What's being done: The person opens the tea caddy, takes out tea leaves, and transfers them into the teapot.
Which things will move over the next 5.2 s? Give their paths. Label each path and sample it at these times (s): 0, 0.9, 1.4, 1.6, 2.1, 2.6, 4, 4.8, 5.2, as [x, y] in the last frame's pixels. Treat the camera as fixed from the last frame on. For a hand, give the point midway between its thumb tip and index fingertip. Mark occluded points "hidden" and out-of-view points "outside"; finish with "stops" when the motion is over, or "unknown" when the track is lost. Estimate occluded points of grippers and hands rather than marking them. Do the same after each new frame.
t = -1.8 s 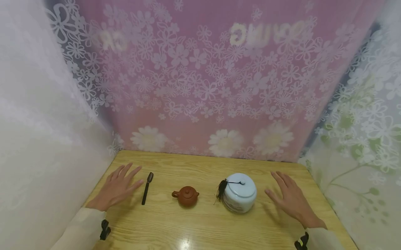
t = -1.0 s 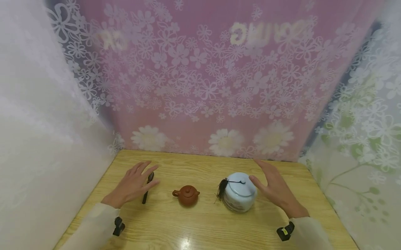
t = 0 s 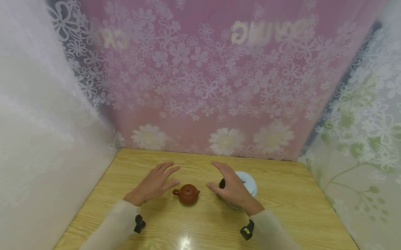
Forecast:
small brown clay teapot lid: [188, 190] [188, 190] [188, 190] [189, 189] [189, 190] [188, 190] [170, 210] [168, 212] [167, 212]
left hand: [184, 174] [194, 185] [194, 189] [194, 189] [194, 189] [192, 188] [176, 208] [174, 208] [179, 199]
right hand: [213, 172] [200, 184] [197, 188] [196, 190] [196, 191] [196, 191] [196, 191] [197, 189] [199, 182]

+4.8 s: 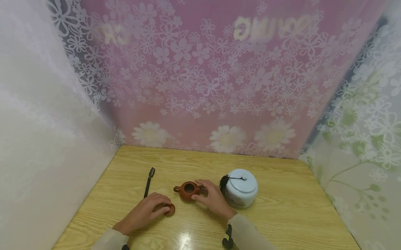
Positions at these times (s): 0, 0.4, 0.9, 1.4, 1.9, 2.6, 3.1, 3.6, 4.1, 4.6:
left hand: [175, 205] [179, 196] [193, 186] [207, 176] [222, 169] [236, 168] [248, 171] [251, 175] stops
right hand: [198, 187] [200, 180] [207, 172] [231, 161] [248, 161] [257, 172] [253, 175] [249, 177] stops

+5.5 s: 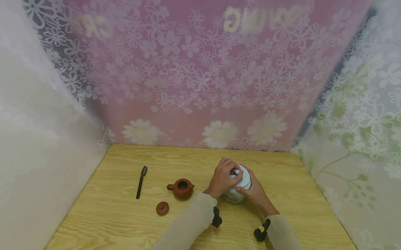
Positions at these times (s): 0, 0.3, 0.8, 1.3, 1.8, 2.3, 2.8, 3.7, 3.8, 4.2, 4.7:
white ceramic caddy lid with tassel: [237, 176] [237, 175] [237, 175] [237, 175] [237, 175] [237, 175] [237, 175] [226, 187] [224, 190] [217, 205] [213, 218]
left hand: [245, 171] [245, 171] [245, 171] [245, 171] [245, 171] [244, 170] [244, 173] [232, 185] [230, 188] [224, 203] [221, 217]

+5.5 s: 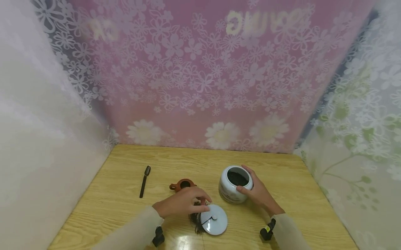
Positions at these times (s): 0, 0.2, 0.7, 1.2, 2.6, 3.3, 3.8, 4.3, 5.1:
dark wooden tea scoop: [145, 181] [145, 181] [145, 181] [142, 180] [141, 178] [135, 173] [135, 173] [140, 170] [168, 160]
left hand: [214, 205] [204, 197] [171, 185] [151, 190] [135, 185] [133, 173] [133, 173] [137, 169] [165, 159]

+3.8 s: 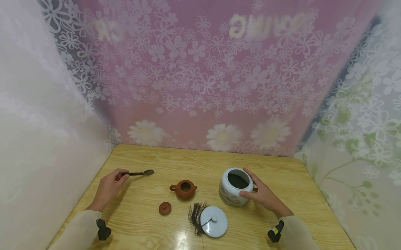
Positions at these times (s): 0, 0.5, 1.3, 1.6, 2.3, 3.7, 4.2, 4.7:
dark wooden tea scoop: [137, 174] [142, 170] [171, 161] [185, 160] [211, 163] [229, 175] [230, 176] [225, 173]
left hand: [134, 173] [138, 169] [167, 159] [179, 158] [207, 159] [230, 173] [233, 176] [226, 171]

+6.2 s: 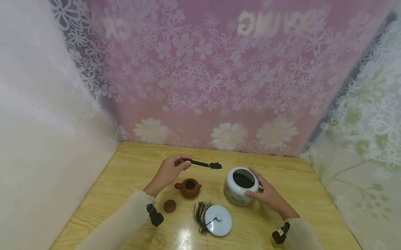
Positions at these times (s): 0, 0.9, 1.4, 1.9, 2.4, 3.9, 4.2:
dark wooden tea scoop: [203, 164] [176, 175] [175, 179] [178, 178] [183, 178] [223, 165] [231, 166]
scoopful of dark tea leaves: [216, 165] [189, 176] [188, 182] [189, 183] stops
left hand: [196, 161] [171, 172] [170, 175] [175, 173] [184, 174] [217, 159] [226, 160]

